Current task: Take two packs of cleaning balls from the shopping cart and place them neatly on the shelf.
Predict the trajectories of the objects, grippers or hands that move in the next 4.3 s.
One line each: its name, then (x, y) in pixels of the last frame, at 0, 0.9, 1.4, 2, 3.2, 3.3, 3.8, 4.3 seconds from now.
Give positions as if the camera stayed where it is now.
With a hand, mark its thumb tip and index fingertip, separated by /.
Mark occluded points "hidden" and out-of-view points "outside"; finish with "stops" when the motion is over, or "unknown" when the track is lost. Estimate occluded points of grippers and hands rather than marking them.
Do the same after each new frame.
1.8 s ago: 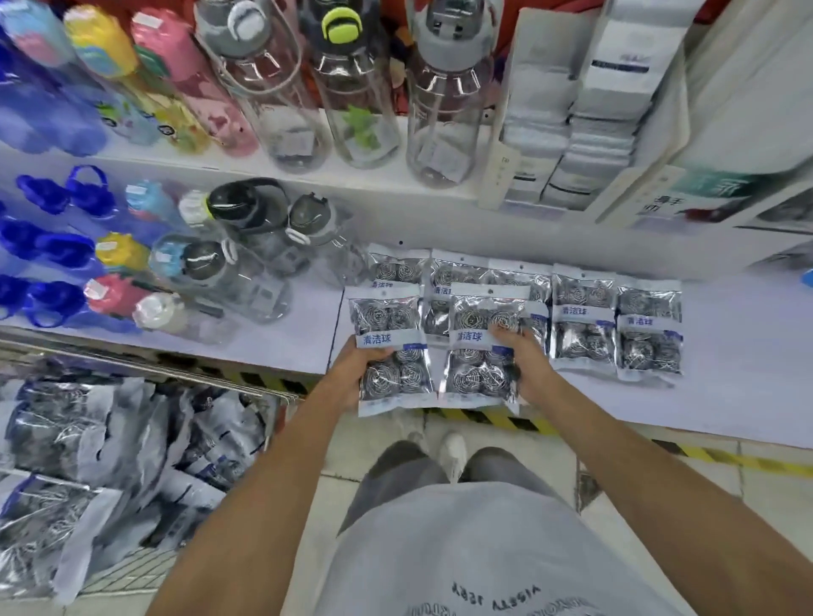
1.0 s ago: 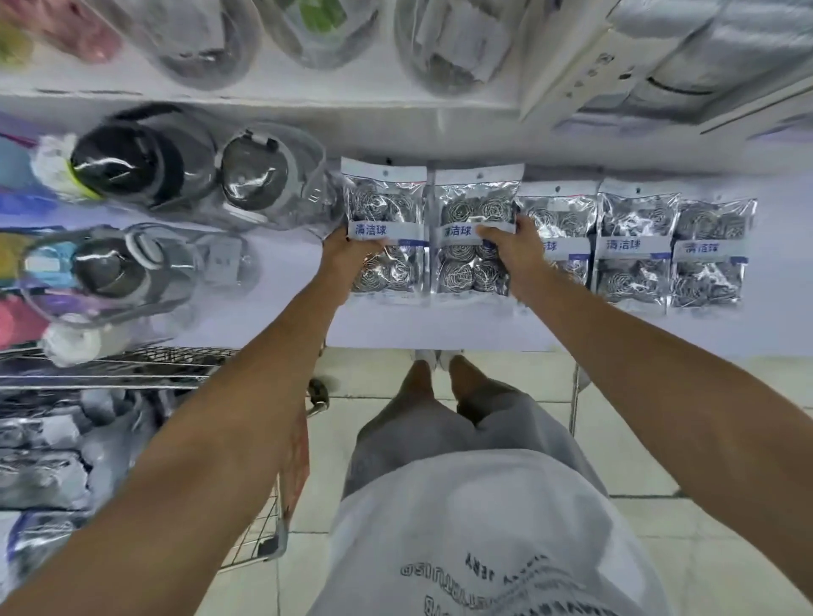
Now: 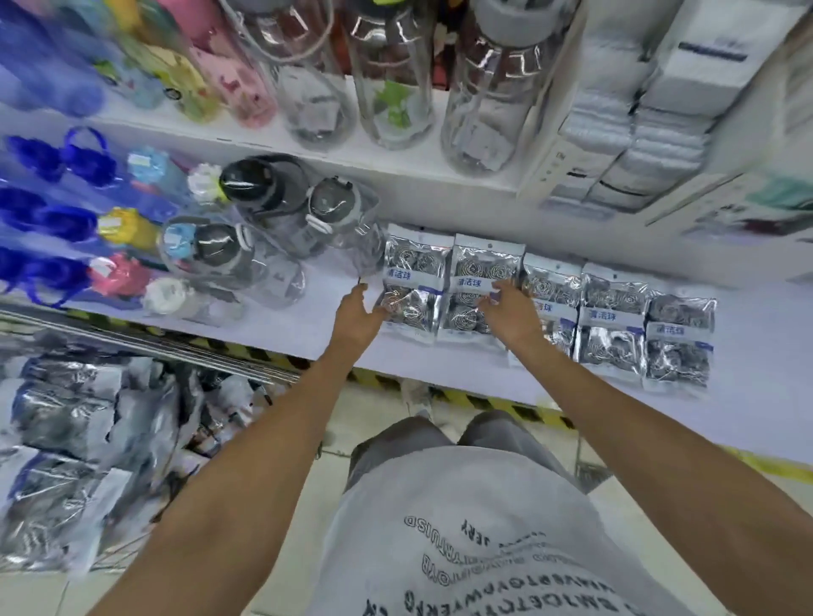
small pack of steel cleaning balls: hidden hidden hidden hidden (171, 450) (166, 450) (177, 492) (214, 518)
small pack of steel cleaning balls: hidden (166, 429) (166, 429) (165, 431) (248, 409) (251, 410) (238, 423) (298, 459)
left hand: (388, 306)/(366, 287) (227, 576)/(211, 569) (146, 570)/(145, 564) (158, 479)/(176, 476) (177, 469)/(185, 466) (172, 466)/(177, 466) (161, 508)/(177, 498) (164, 503)/(194, 482)
right hand: (479, 298)/(491, 283) (296, 490)/(290, 454) (126, 451)/(160, 428) (162, 433)/(179, 419) (268, 419)/(261, 405) (271, 420)/(263, 406) (265, 441)/(251, 418) (301, 467)/(306, 449)

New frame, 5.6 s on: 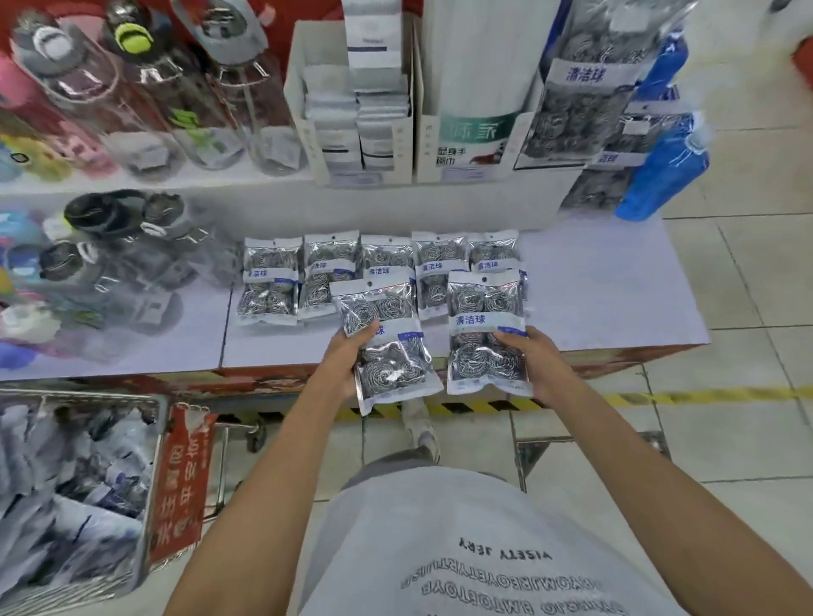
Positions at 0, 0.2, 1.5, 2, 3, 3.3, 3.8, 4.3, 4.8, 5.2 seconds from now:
small pack of steel cleaning balls: (386, 339) (388, 311) (385, 267) stops
small pack of steel cleaning balls: (488, 330) (497, 301) (494, 260) stops
left hand: (385, 324)/(369, 327) (393, 310)/(368, 306) (388, 261)/(359, 254) (363, 263)/(349, 271) (175, 598)/(159, 603) outside (52, 577)/(53, 582) (109, 516)/(97, 535) (105, 509)/(79, 543) (83, 544)/(75, 557)
right hand: (491, 335)/(497, 331) (500, 304)/(507, 301) (499, 262)/(517, 260) (478, 266)/(476, 264) (221, 497)/(210, 469) (148, 543)/(143, 509) (52, 515)/(65, 491) (93, 472)/(111, 447) (97, 486)/(115, 469) (97, 484)/(113, 468)

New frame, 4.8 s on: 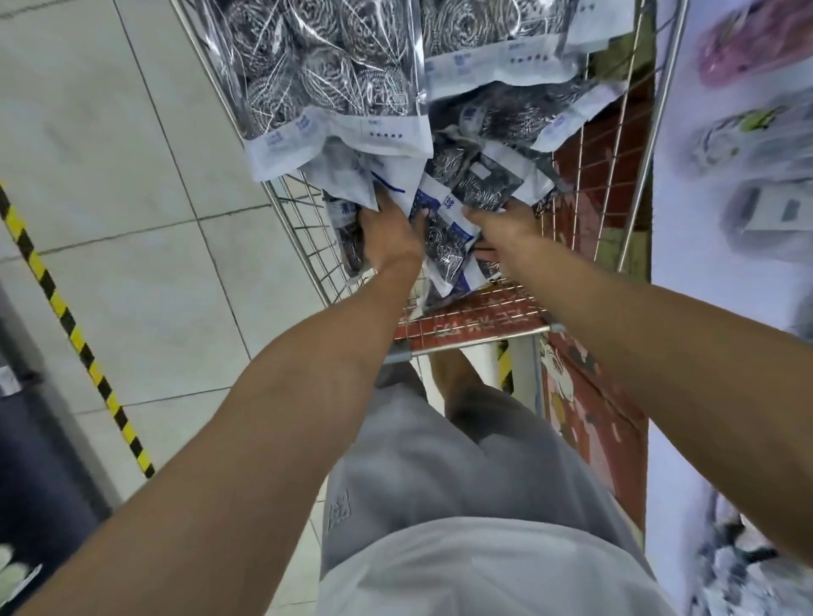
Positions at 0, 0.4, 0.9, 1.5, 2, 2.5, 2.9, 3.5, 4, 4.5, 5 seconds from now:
small pack of steel cleaning balls: (375, 201) (365, 188) (410, 251) (450, 359) (567, 585) outside outside outside outside outside (808, 494)
small pack of steel cleaning balls: (464, 210) (461, 215) (512, 252) (620, 365) (677, 573) outside outside outside (743, 577) (755, 589) (768, 582)
left hand: (423, 213)/(376, 186) (381, 207)/(363, 198) (421, 264)/(415, 251) (418, 397)/(429, 358) outside/(533, 464) outside outside outside outside outside outside
right hand: (461, 211)/(479, 209) (468, 217)/(482, 213) (536, 253)/(537, 249) (682, 405)/(691, 375) outside outside outside outside outside outside outside

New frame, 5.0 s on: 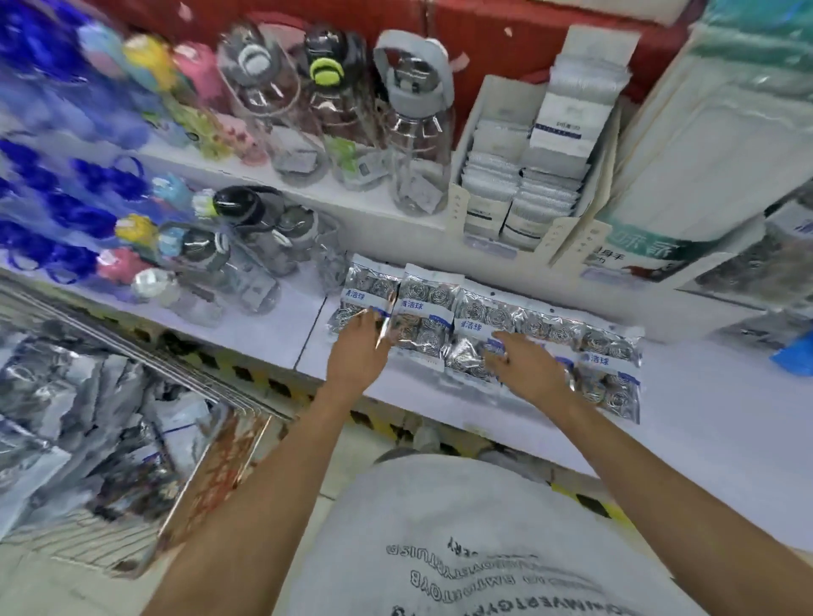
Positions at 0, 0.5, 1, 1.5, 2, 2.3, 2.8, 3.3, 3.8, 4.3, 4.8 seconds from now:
large pack of steel cleaning balls: outside outside outside outside outside outside (8, 444) (16, 440) outside outside (114, 513)
large pack of steel cleaning balls: (32, 372) (32, 372) (32, 372) (32, 372) (32, 372) (31, 374) (49, 366) (43, 371) (59, 376) (98, 420) (251, 471)
left hand: (389, 334)/(376, 319) (267, 496)/(251, 485) outside/(74, 612) outside outside outside outside outside outside outside (25, 569)/(57, 538)
right hand: (491, 354)/(494, 337) (331, 427)/(331, 393) (169, 515)/(171, 483) (63, 482)/(79, 451) outside/(11, 360) outside/(28, 353) outside/(43, 347) (2, 386)/(26, 356) (8, 391)/(39, 358) (60, 440)/(56, 411) (222, 519)/(249, 476)

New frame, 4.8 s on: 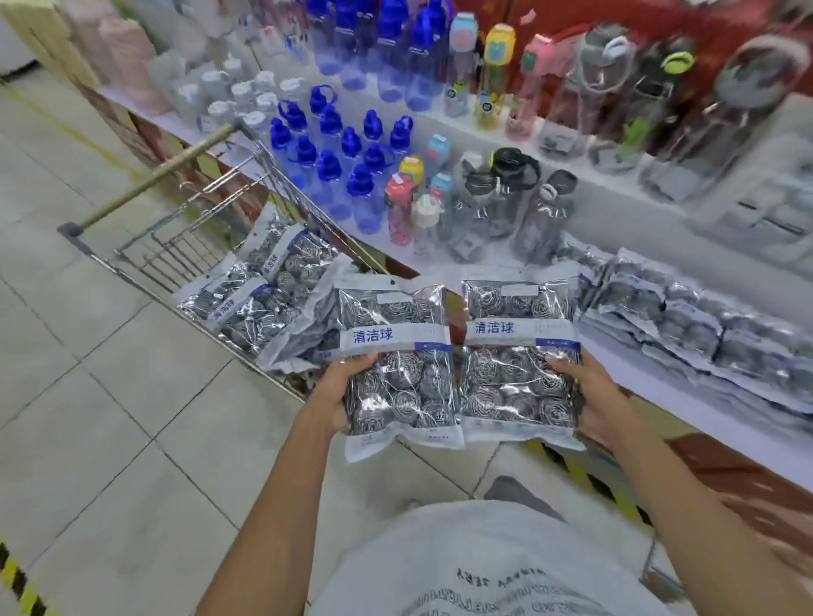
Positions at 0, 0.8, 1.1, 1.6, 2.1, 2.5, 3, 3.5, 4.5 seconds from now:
large pack of steel cleaning balls: (396, 359) outside outside outside outside outside outside outside outside
large pack of steel cleaning balls: (521, 352) outside outside outside outside outside outside outside outside
left hand: (383, 359)/(377, 356) (800, 484)/(754, 462) outside outside outside outside outside outside outside
right hand: (540, 362)/(546, 343) outside outside outside outside outside outside outside outside

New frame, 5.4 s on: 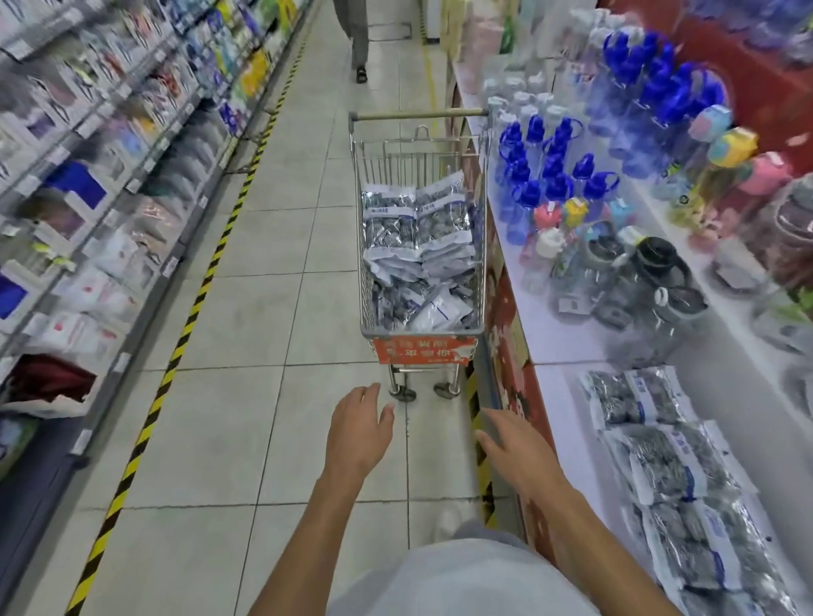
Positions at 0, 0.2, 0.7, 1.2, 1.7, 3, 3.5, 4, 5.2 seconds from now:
large pack of steel cleaning balls: (390, 222) (390, 222) (390, 222) (390, 222) (389, 227) (398, 236) (465, 279) (540, 438) outside
large pack of steel cleaning balls: (445, 213) (445, 213) (445, 213) (445, 213) (443, 216) (468, 236) (532, 338) (579, 600) outside
left hand: (387, 403)/(374, 386) (382, 356)/(371, 346) (370, 271)/(366, 272) (386, 226)/(377, 222) (385, 225)/(369, 225) (389, 220)/(386, 217) (450, 255)/(456, 249) (525, 417)/(534, 407) outside
right hand: (480, 429)/(484, 407) (466, 346)/(465, 333) (435, 242)/(442, 240) (452, 201)/(467, 202) (445, 205)/(464, 209) (471, 226)/(483, 223) (532, 324)/(554, 353) outside outside

